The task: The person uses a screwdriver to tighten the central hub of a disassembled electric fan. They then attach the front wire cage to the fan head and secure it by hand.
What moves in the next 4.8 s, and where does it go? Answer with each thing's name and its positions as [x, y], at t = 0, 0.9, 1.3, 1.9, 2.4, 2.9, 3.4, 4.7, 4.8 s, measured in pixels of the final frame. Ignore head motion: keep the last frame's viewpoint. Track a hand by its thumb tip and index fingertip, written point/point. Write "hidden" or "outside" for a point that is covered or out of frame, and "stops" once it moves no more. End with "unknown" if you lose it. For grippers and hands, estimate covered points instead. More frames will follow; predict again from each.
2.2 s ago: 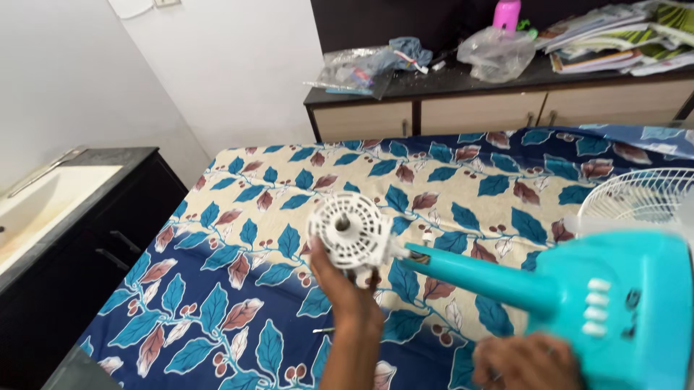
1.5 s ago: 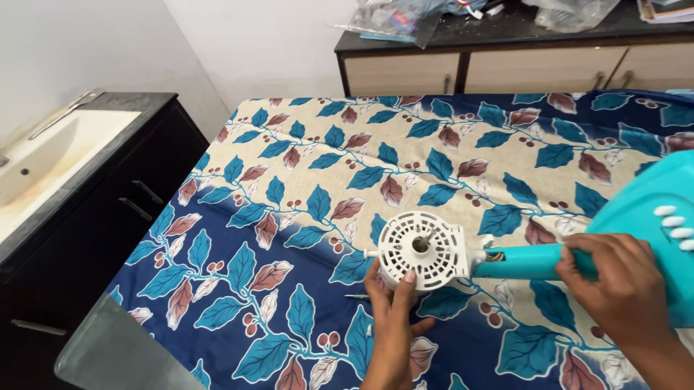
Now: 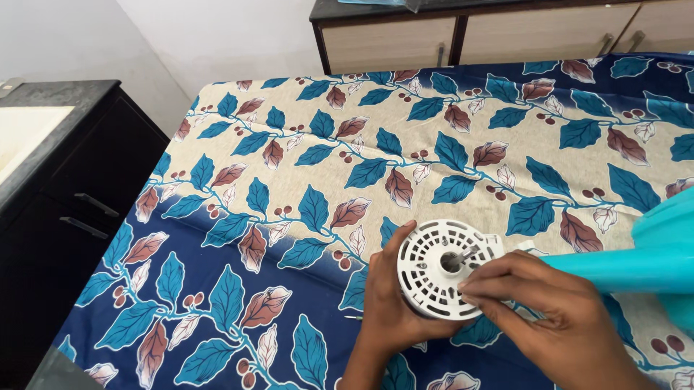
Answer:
teal table fan with white motor head: [602, 271] [580, 265] [578, 263] [581, 262] stops
right hand: [479, 314]/[464, 291] [473, 308]/[467, 291] [466, 308]/[464, 293] [454, 322]/[474, 282] [473, 309]/[473, 294] [466, 313]/[473, 298] [472, 319]/[470, 297] [479, 326]/[483, 307] [478, 323]/[485, 308]

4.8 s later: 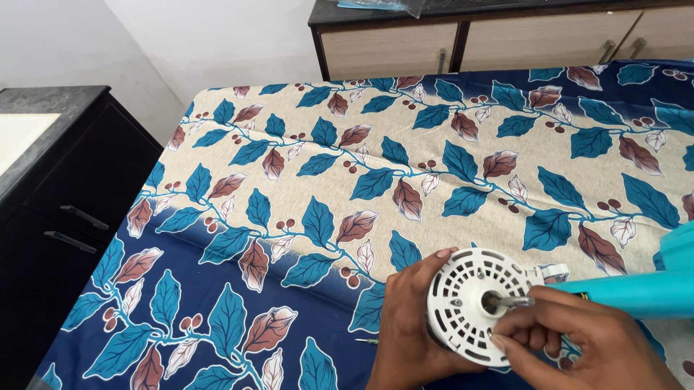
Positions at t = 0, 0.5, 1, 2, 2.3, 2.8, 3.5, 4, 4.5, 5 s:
teal table fan with white motor head: [623, 295] [626, 297] [626, 297] outside outside outside outside outside outside outside
green screwdriver: [370, 341] [370, 341] [370, 341] [370, 341] [434, 370] outside [567, 332] [555, 333] [552, 333] [533, 342]
left hand: [497, 356]/[442, 256] [492, 360]/[441, 253] [491, 358]/[438, 252] [413, 355]/[407, 334] [418, 376]/[414, 366] outside/[493, 383] [515, 377]/[431, 280] [511, 377]/[427, 282] [516, 380]/[427, 282] [516, 383]/[427, 280]
right hand: [506, 353]/[512, 337] [503, 342]/[507, 331] [518, 354]/[499, 325] outside outside outside [560, 344]/[578, 293] [547, 339]/[567, 291] [552, 335]/[557, 287] [531, 347]/[542, 302]

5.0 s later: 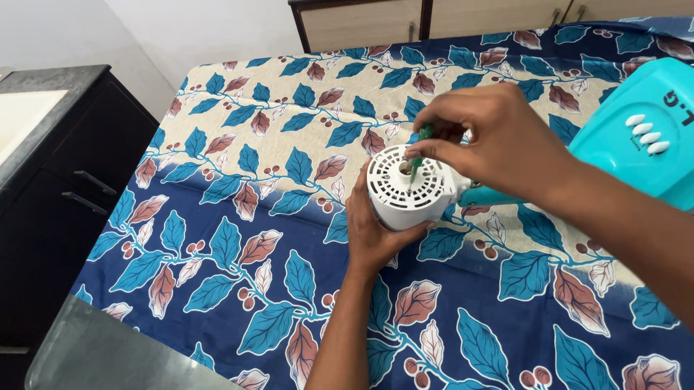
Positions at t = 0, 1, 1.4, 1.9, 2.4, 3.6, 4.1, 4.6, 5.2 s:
teal table fan with white motor head: [586, 152] [601, 142] [590, 139] [596, 135] [597, 128] [589, 138] [596, 125] stops
right hand: [414, 158]/[421, 131] [402, 155]/[444, 135] [411, 153]/[386, 120] [410, 159]/[441, 139] [419, 147]/[411, 116] [424, 144]/[400, 104] [412, 164]/[407, 139] [410, 155]/[418, 136] [407, 153]/[425, 138]

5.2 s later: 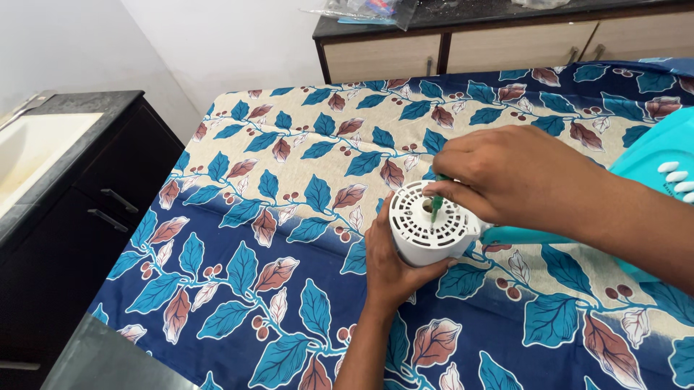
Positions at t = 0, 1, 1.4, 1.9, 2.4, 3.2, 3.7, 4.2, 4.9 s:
teal table fan with white motor head: [623, 170] [554, 236] [627, 170] [574, 233] [569, 233] [574, 235] [567, 232] stops
green screwdriver: [437, 202] [440, 201] [443, 203] [448, 204] [440, 206] [440, 208] [444, 209] [438, 216] [441, 217]
right hand: [433, 195]/[451, 180] [433, 191]/[462, 177] [438, 200]/[461, 179] [476, 202]/[445, 191] [472, 205]/[437, 198] [442, 204]/[465, 185] [483, 200]/[451, 195] [475, 212]/[458, 201] [476, 198]/[450, 193]

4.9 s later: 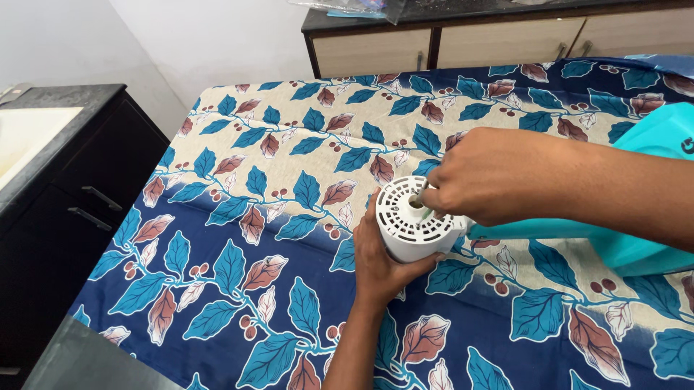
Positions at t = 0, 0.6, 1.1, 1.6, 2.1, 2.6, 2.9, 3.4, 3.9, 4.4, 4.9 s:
teal table fan with white motor head: [548, 229] [549, 234] [552, 233] [548, 234] [548, 232] [608, 163] [565, 222] stops
green screwdriver: [427, 213] [438, 208] [426, 216] [424, 215] [448, 223] [472, 231] [487, 236] [504, 288] [515, 289] [511, 289] [516, 298]
left hand: [440, 258]/[377, 191] [440, 257]/[376, 189] [442, 259]/[378, 191] [440, 258]/[374, 189] [440, 258]/[375, 189] [437, 259]/[375, 189] [299, 222]/[294, 195] [216, 246]/[226, 235] [270, 261]/[267, 250] [271, 265]/[269, 251] [344, 263]/[331, 253]
right hand: [462, 194]/[436, 189] [462, 211]/[449, 181] [462, 202]/[426, 197] [468, 205]/[455, 195] [458, 208]/[434, 198] [438, 219]/[437, 203] [499, 257]/[502, 240] [502, 301]/[506, 284] [508, 300]/[512, 286] [509, 301]/[511, 286] [513, 315]/[512, 293]

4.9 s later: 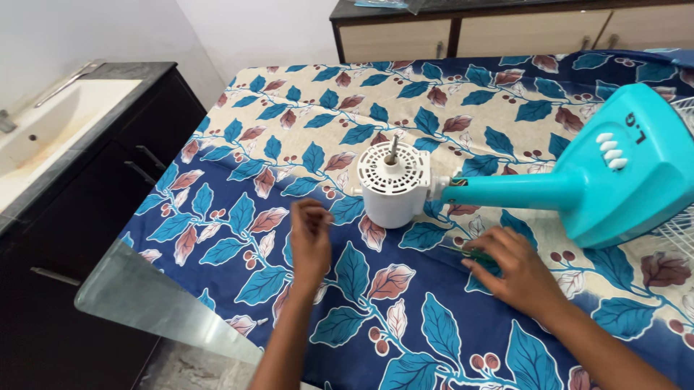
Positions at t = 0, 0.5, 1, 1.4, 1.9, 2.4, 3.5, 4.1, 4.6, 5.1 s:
green screwdriver: [472, 253] [452, 236] stops
small metal screw: [329, 220] [439, 262] [454, 255] [458, 249] [462, 242] [460, 241] [439, 204] [413, 160] [405, 176] [398, 173]
left hand: [329, 215]/[318, 205] [440, 264]/[413, 215] [427, 238]/[392, 205] [415, 196]/[341, 138] [413, 201]/[356, 151] [412, 202]/[356, 154] [408, 202]/[356, 155] [414, 207]/[357, 151] [410, 207]/[357, 153] [409, 204]/[358, 151]
right hand: [468, 268]/[469, 249] [447, 274]/[441, 254] [457, 265]/[459, 256] [472, 248]/[472, 229] [469, 250]/[469, 242] [465, 249]/[466, 243] [447, 217]/[445, 206] [418, 165]/[415, 157] [411, 180]/[412, 173] [402, 177]/[404, 170]

